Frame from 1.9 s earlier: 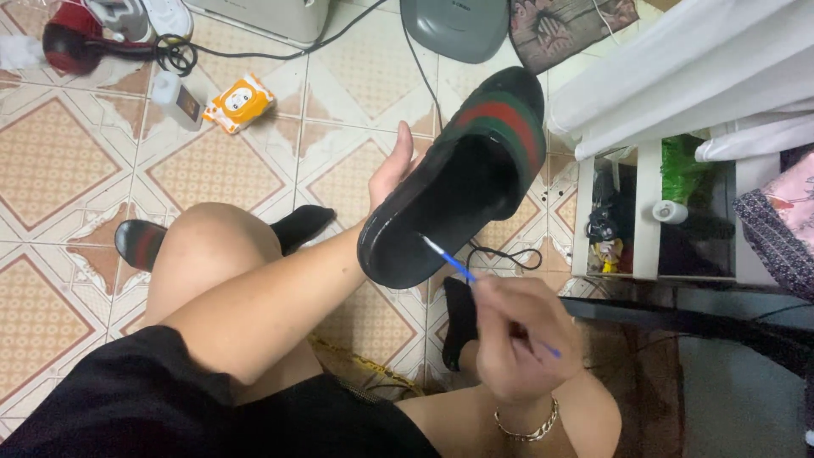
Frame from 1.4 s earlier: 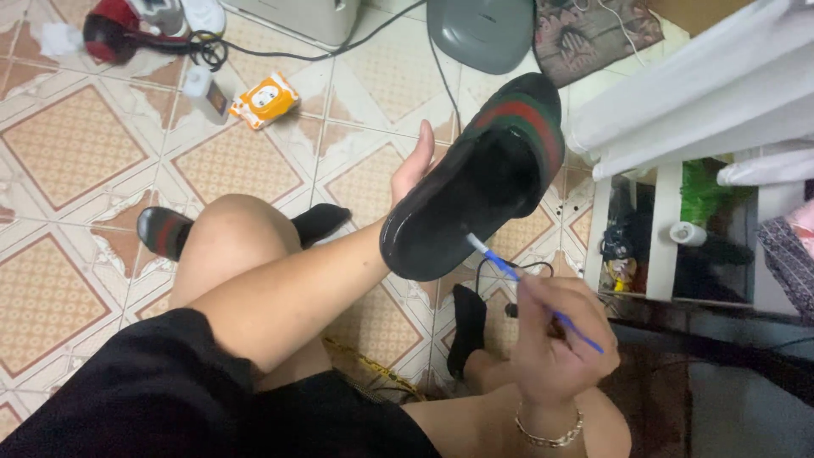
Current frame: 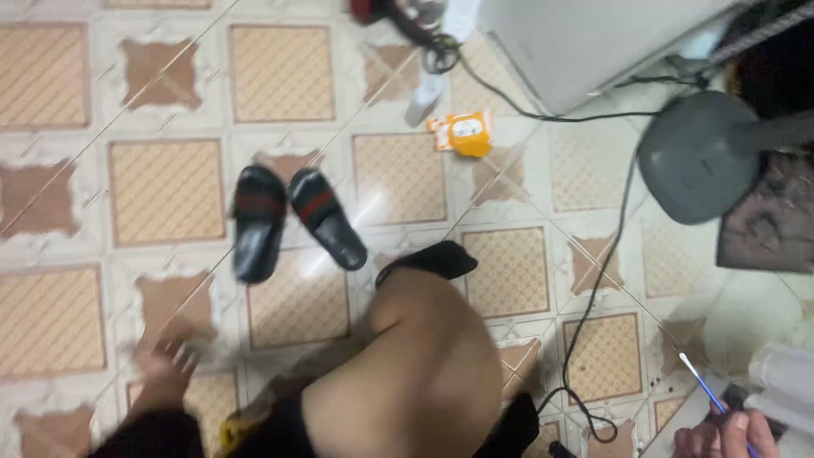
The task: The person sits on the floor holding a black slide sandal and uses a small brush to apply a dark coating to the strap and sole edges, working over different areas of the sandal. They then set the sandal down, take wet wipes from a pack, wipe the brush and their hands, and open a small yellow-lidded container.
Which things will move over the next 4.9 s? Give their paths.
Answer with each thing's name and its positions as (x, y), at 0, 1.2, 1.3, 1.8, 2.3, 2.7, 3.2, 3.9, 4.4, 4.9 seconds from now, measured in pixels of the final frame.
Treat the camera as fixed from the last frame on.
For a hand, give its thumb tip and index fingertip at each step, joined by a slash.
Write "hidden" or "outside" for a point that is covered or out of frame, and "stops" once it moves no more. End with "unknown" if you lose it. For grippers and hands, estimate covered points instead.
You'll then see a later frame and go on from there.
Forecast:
small blue brush: (707, 388) (713, 452) (686, 431) outside outside outside hidden hidden hidden outside
orange wet wipes pack: (463, 131) (575, 225) (634, 286) outside outside outside (701, 430) (686, 429) (643, 413) (577, 423)
white wet wipe: hidden hidden hidden hidden hidden hidden hidden (690, 428) outside (736, 411)
left hand: (192, 328)/(191, 310) (547, 243)/(574, 239) (585, 296)/(628, 305) outside outside (722, 441)/(724, 429) (665, 416)/(698, 404) (661, 426)/(681, 430) (760, 413)/(773, 419) (753, 394)/(743, 383)
right hand: (747, 414)/(721, 422) (741, 430)/(700, 389) (737, 425)/(685, 377) outside outside (736, 455)/outside (682, 417)/(694, 406) (671, 415)/(678, 399) (625, 402)/(637, 387) outside

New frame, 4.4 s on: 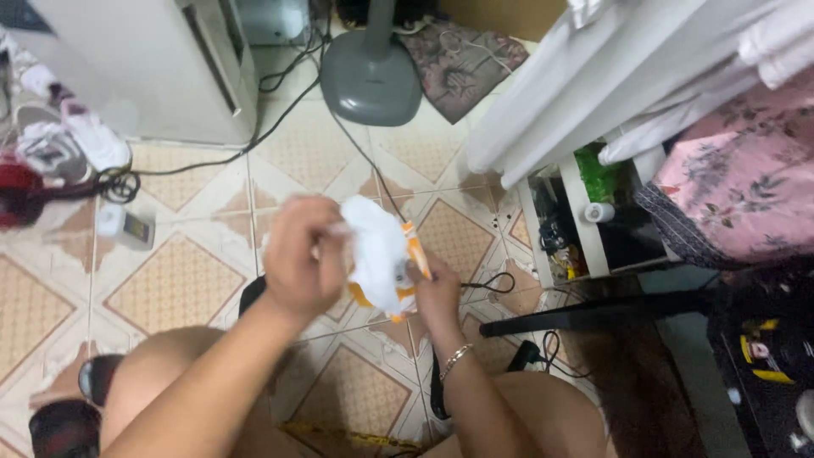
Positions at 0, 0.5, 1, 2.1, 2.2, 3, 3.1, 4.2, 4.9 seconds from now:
small blue brush: hidden (487, 260) (522, 254) (479, 258) (477, 260) (486, 252) (489, 253) (457, 236) (405, 306)
orange wet wipes pack: (402, 270) (372, 335) stops
white wet wipe: (374, 248) (391, 223) (405, 230) (406, 255) (404, 255) (405, 242) (410, 252) (402, 238) (350, 307)
left hand: (339, 227)/(339, 224) (385, 204)/(377, 204) (398, 219)/(398, 202) (406, 248)/(406, 184) (405, 250)/(405, 192) (388, 231)/(383, 188) (397, 243)/(395, 197) (357, 170)/(374, 177) (247, 147)/(341, 120)
right hand: (411, 269)/(416, 250) (506, 241)/(490, 215) (531, 253)/(531, 256) (455, 252)/(472, 256) (456, 254)/(473, 258) (491, 247)/(507, 253) (476, 248)/(494, 254) (410, 227)/(415, 219) (361, 319)/(357, 312)

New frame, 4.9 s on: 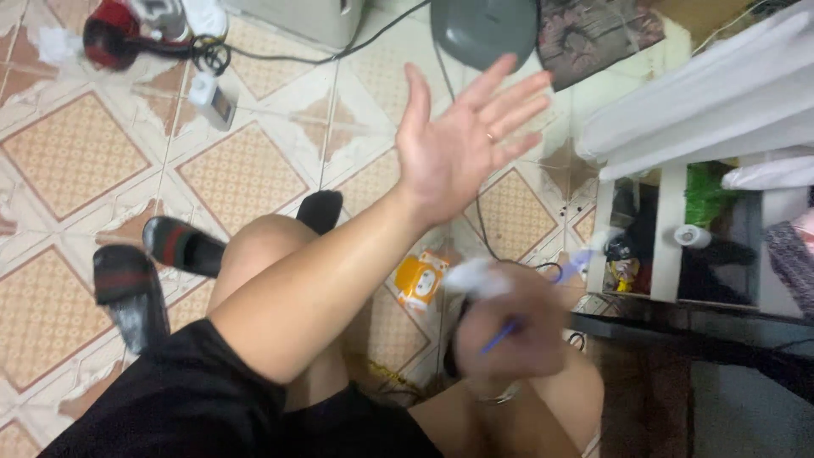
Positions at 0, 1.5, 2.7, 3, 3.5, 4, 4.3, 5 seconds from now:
small blue brush: (541, 299) (584, 222) outside outside outside outside stops
white wet wipe: (474, 279) (499, 209) (484, 265) (486, 333) (554, 433) outside outside outside
left hand: (404, 68)/(505, 64) (428, 157)/(525, 162) (507, 253)/(497, 271) (506, 351)/(503, 346) outside/(583, 449) outside outside outside
right hand: (483, 295)/(481, 287) (501, 228)/(502, 200) outside outside outside outside outside outside

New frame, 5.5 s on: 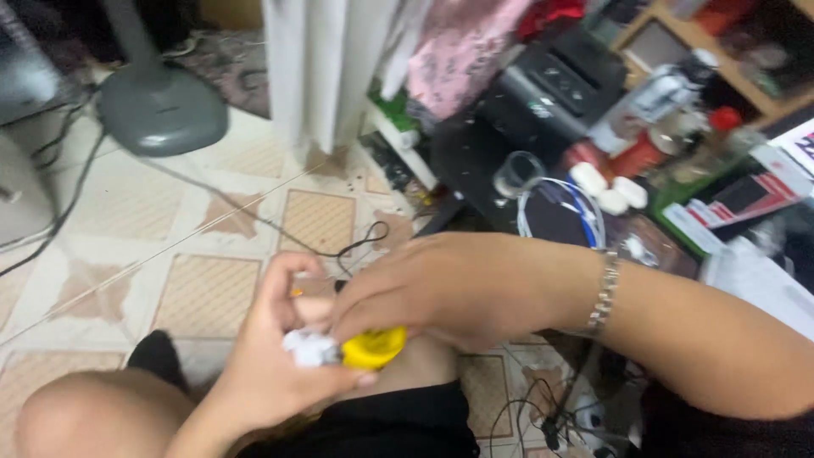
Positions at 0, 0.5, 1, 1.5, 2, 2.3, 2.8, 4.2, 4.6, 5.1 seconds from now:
white wet wipe: (310, 347) (267, 350) (291, 356) (308, 336) (318, 320) (321, 323) (326, 335) (389, 265) (332, 273) (325, 291)
yellow jar lid: (374, 345) (321, 316) (343, 317) (357, 301) (372, 279) (378, 283) (383, 301) (458, 245) (499, 121) (492, 119)
small black jar with yellow label: (348, 352) (299, 325) (324, 330) (339, 316) (358, 296) (365, 300) (375, 320) (435, 258) (480, 134) (481, 130)
clear plastic cap: (518, 174) (518, 174) (518, 174) (516, 153) (374, 232) (382, 242) (382, 288) (489, 216) (510, 108) (483, 137)
left hand: (370, 369)/(326, 273) (323, 348)/(238, 297) (350, 343)/(278, 309) (367, 333)/(301, 283) (383, 316)/(309, 258) (384, 322)/(306, 259) (386, 347)/(313, 262) (438, 295)/(413, 227) (300, 254)/(355, 221) (231, 349)/(340, 306)
right hand: (408, 334)/(334, 318) (325, 361)/(304, 280) (406, 274)/(379, 197) (514, 192)/(499, 148) (374, 276)/(375, 208) (391, 266)/(389, 206) (393, 312)/(396, 222) (450, 241)/(510, 191) (464, 147)/(544, 94) (328, 314)/(324, 303)

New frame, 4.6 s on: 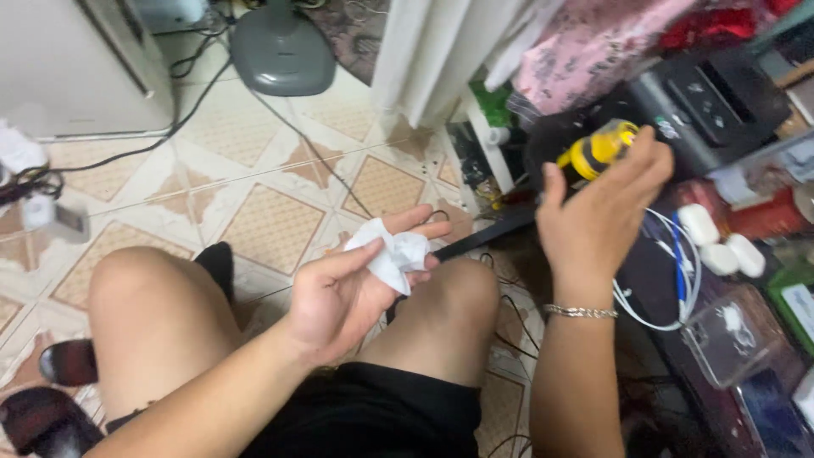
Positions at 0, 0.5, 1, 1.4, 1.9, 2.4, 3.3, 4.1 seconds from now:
white wet wipe: (392, 253) (380, 269) (275, 370) (310, 341) (337, 274) (249, 345) (288, 321) (306, 299)
clear plastic cap: (617, 140) (598, 156) stops
left hand: (370, 226)/(426, 211) (281, 296)/(386, 289) (179, 445)/(351, 289) outside/(339, 296) (140, 297)/(313, 249) (171, 277)/(280, 242) (264, 218)/(288, 201) (297, 325)/(288, 299)
right hand: (551, 170)/(658, 135) (376, 291)/(375, 280) (310, 360)/(297, 357) (334, 356)/(318, 348) (346, 288)/(341, 264) (271, 344)/(250, 343) (313, 314)/(293, 300) (332, 301)/(299, 266)

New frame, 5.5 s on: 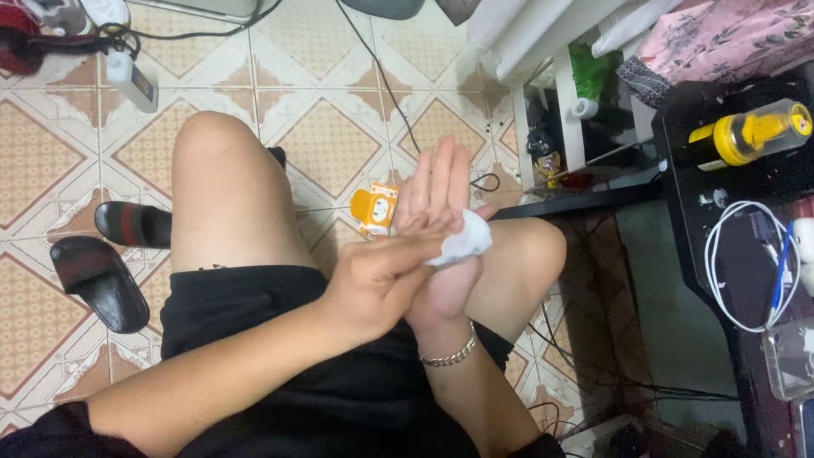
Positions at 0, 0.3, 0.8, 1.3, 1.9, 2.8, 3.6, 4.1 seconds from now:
white wet wipe: (463, 238) (476, 257) (405, 186) (409, 206) (400, 212) (430, 197) (446, 254) (413, 251)
left hand: (426, 265)/(445, 241) (436, 269)/(461, 246) (397, 187)/(407, 161) (394, 210)/(420, 182) (385, 207)/(414, 190) (405, 234)/(419, 187) (415, 265)/(444, 246) (412, 252)/(420, 248)
right hand: (492, 210)/(454, 150) (490, 208)/(448, 155) (484, 233)/(466, 165) (406, 247)/(416, 195) (472, 237)/(492, 215) (408, 287)/(498, 206) (416, 266)/(537, 183) (414, 285)/(504, 182)

